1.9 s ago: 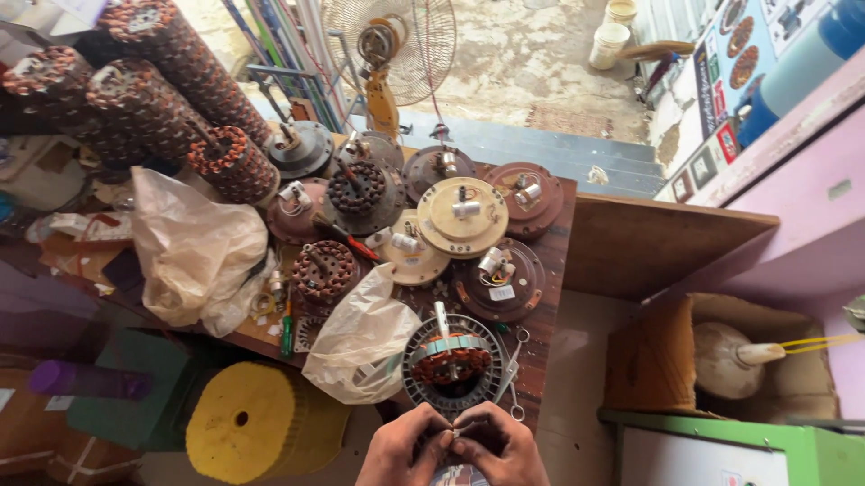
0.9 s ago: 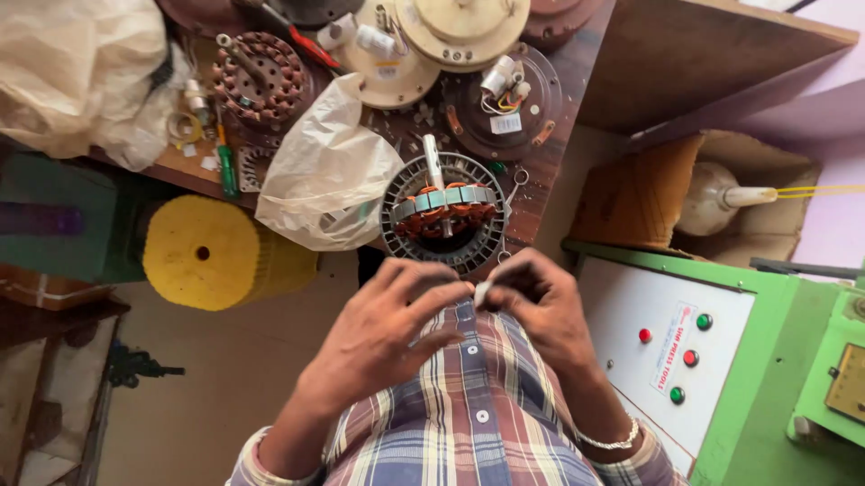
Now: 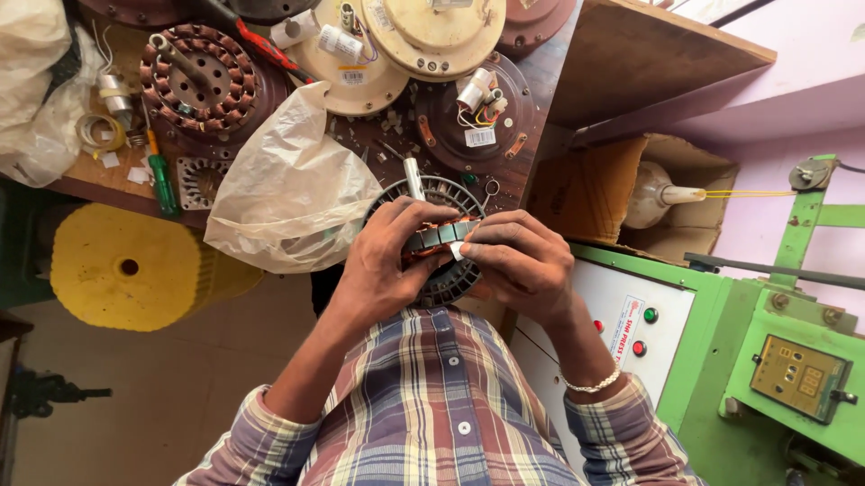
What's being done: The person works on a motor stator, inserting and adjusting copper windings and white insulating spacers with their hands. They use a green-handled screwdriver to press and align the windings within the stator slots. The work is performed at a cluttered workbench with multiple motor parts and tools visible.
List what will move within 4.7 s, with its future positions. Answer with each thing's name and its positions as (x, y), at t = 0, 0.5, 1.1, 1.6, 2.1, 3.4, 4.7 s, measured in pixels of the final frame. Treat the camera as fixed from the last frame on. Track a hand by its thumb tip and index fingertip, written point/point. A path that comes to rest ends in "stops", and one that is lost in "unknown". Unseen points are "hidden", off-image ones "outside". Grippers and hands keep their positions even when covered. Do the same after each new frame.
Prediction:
copper-wound stator with steel shaft: (439, 238) (433, 238) (432, 238) (434, 236) (431, 231) (428, 210) (441, 207)
small white insulating spacer: (458, 250) (451, 247) (451, 248) (444, 248) (444, 243) (432, 224) (437, 218)
left hand: (446, 258)/(451, 212) (447, 257)/(447, 216) (444, 258)/(443, 217) (441, 255)/(442, 217) (437, 252)/(444, 211) (421, 232)/(431, 199) (439, 225)/(432, 194)
right hand: (468, 250)/(463, 244) (461, 250)/(464, 237) (459, 253)/(464, 242) (452, 252)/(455, 245) (452, 249)/(451, 228) (448, 239)/(442, 220) (454, 229)/(440, 214)

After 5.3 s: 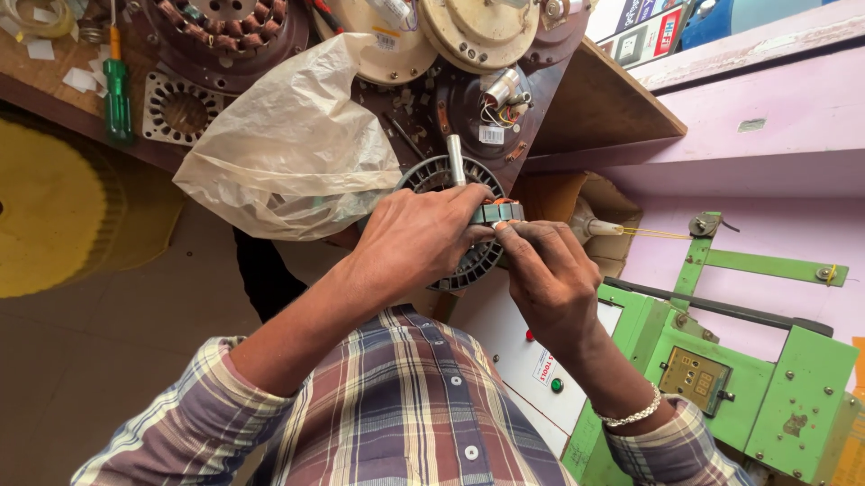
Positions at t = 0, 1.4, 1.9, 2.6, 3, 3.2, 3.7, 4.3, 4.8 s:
left hand: (488, 231)/(473, 203) (486, 232)/(484, 188) (481, 236)/(482, 194) (500, 221)/(479, 185) (501, 215)/(470, 196) (504, 215)/(470, 198) (499, 210)/(468, 190) (495, 211)/(462, 190) (502, 231)/(474, 201)
right hand: (512, 240)/(503, 221) (512, 243)/(504, 221) (505, 243)/(496, 226) (499, 226)/(502, 179) (504, 220)/(504, 175) (502, 219)/(502, 174) (497, 217)/(495, 169) (495, 219)/(491, 170) (495, 236)/(497, 186)

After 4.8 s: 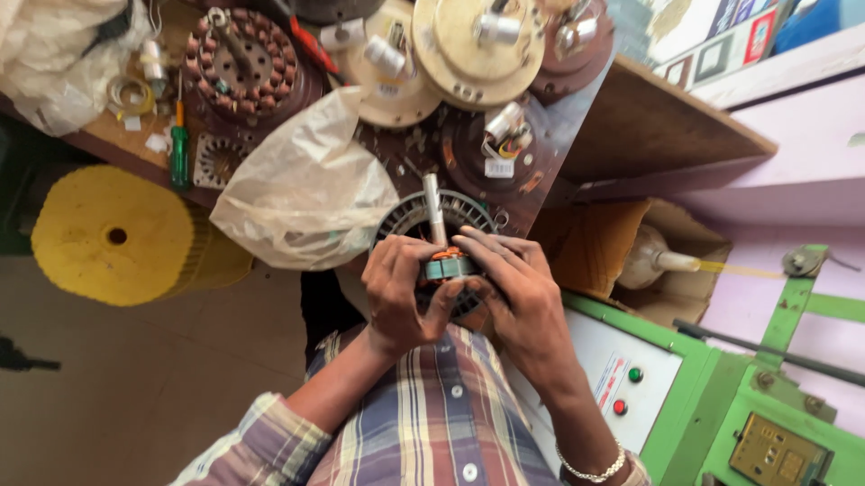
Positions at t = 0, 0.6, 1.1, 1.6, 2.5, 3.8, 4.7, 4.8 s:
copper-wound stator with steel shaft: (446, 265) (456, 276) (455, 276) (456, 276) (462, 272) (462, 245) (476, 246) (484, 250)
green-handled screwdriver: hidden (482, 201) (482, 201) (482, 201) (482, 201) (482, 201) (547, 220) (602, 237)
left hand: (465, 278)/(441, 248) (475, 311)/(451, 273) (475, 310)/(450, 274) (473, 309)/(450, 274) (479, 304)/(454, 272) (448, 255)/(426, 216) (446, 261)/(418, 210) (463, 266)/(446, 225)
right hand: (465, 282)/(462, 233) (473, 311)/(477, 264) (472, 312)/(473, 266) (472, 312)/(472, 267) (476, 308)/(479, 264) (528, 277)/(523, 265) (567, 230)/(569, 225) (615, 243)/(622, 234)

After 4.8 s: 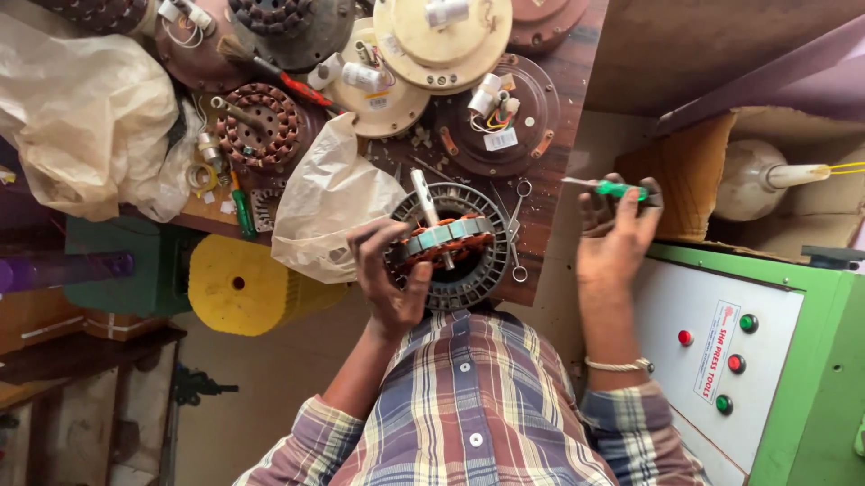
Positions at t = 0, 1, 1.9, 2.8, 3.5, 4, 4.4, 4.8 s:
copper-wound stator with steel shaft: (443, 239) (438, 249) (429, 247) (431, 248) (430, 266) (441, 274) (439, 276) (437, 268)
green-handled screwdriver: (611, 189) (507, 243) (493, 238) (499, 234) (508, 288) (539, 291) (534, 298) (505, 273)
left hand: (426, 258)/(399, 225) (462, 259)/(440, 226) (453, 258)/(438, 226) (454, 260)/(435, 227) (454, 270)/(434, 242) (479, 300)/(459, 278) (480, 301)/(461, 272) (476, 298)/(458, 267)
right hand: (629, 191)/(640, 178) (507, 259)/(576, 194) (478, 250)/(498, 194) (484, 247)/(493, 211) (494, 281)/(497, 262) (531, 295)/(542, 270) (522, 304)/(531, 279) (496, 285)/(500, 252)

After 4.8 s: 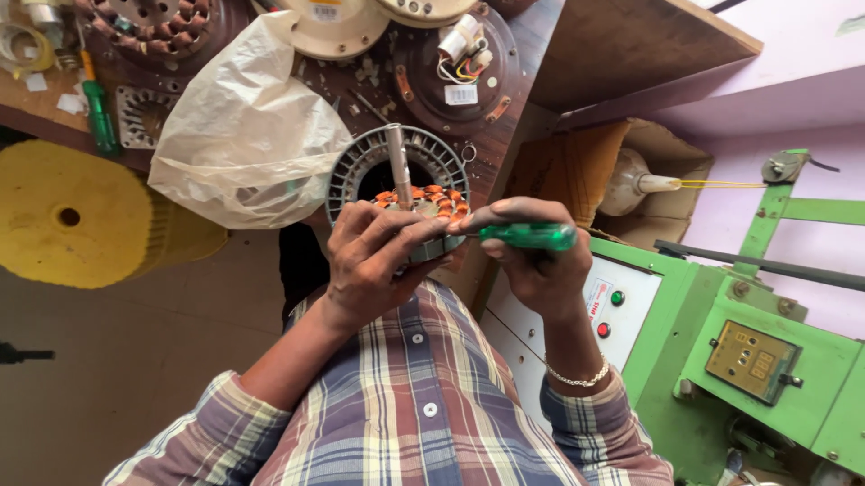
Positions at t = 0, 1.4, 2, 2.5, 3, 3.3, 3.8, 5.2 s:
copper-wound stator with steel shaft: (416, 223) (401, 196) (396, 201) (392, 205) (389, 205) (393, 202) (395, 201) (407, 188)
green-handled screwdriver: (514, 235) (571, 179) (543, 200) (489, 182) (482, 186) (490, 221) (512, 177) hidden
left hand: (453, 260)/(444, 224) (395, 223)/(385, 165) (402, 228)/(394, 167) (409, 233)/(413, 172) (410, 227)/(407, 167) (410, 227)/(409, 176) (416, 231)/(418, 169) (260, 155)/(251, 139)
right hand: (490, 247)/(504, 213) (576, 182)/(581, 151) (529, 209)/(555, 164) (460, 196)/(490, 136) (446, 204)/(469, 154) (456, 230)/(484, 193) (495, 185)/(518, 142) (473, 161)/(473, 147)

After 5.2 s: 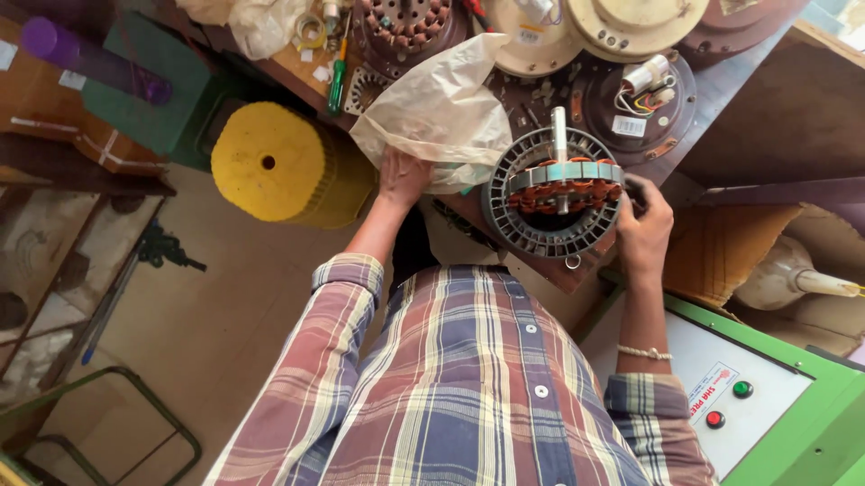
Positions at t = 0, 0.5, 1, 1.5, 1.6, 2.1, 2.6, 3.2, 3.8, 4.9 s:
small white insulating spacer: hidden (453, 194) (529, 247) (564, 255) (560, 261) (564, 265) (569, 270) (579, 260) hidden (532, 231)
left hand: (430, 145)/(428, 131) (448, 197)/(454, 197) (518, 256)/(522, 238) (551, 260)/(548, 257) (551, 263)/(551, 259) (563, 268)/(567, 265) (560, 267)/(561, 259) (566, 266)/(574, 249) (547, 245)/(565, 230) (524, 232)/(518, 227)
right hand: (620, 190)/(622, 178) (619, 277)/(605, 263) (534, 246)/(541, 242) (569, 266)/(577, 250) (570, 268)/(576, 255) (586, 277)/(596, 264) (574, 277)/(583, 262) (582, 259)/(586, 255) (569, 252)/(580, 241) (548, 236)/(560, 225)

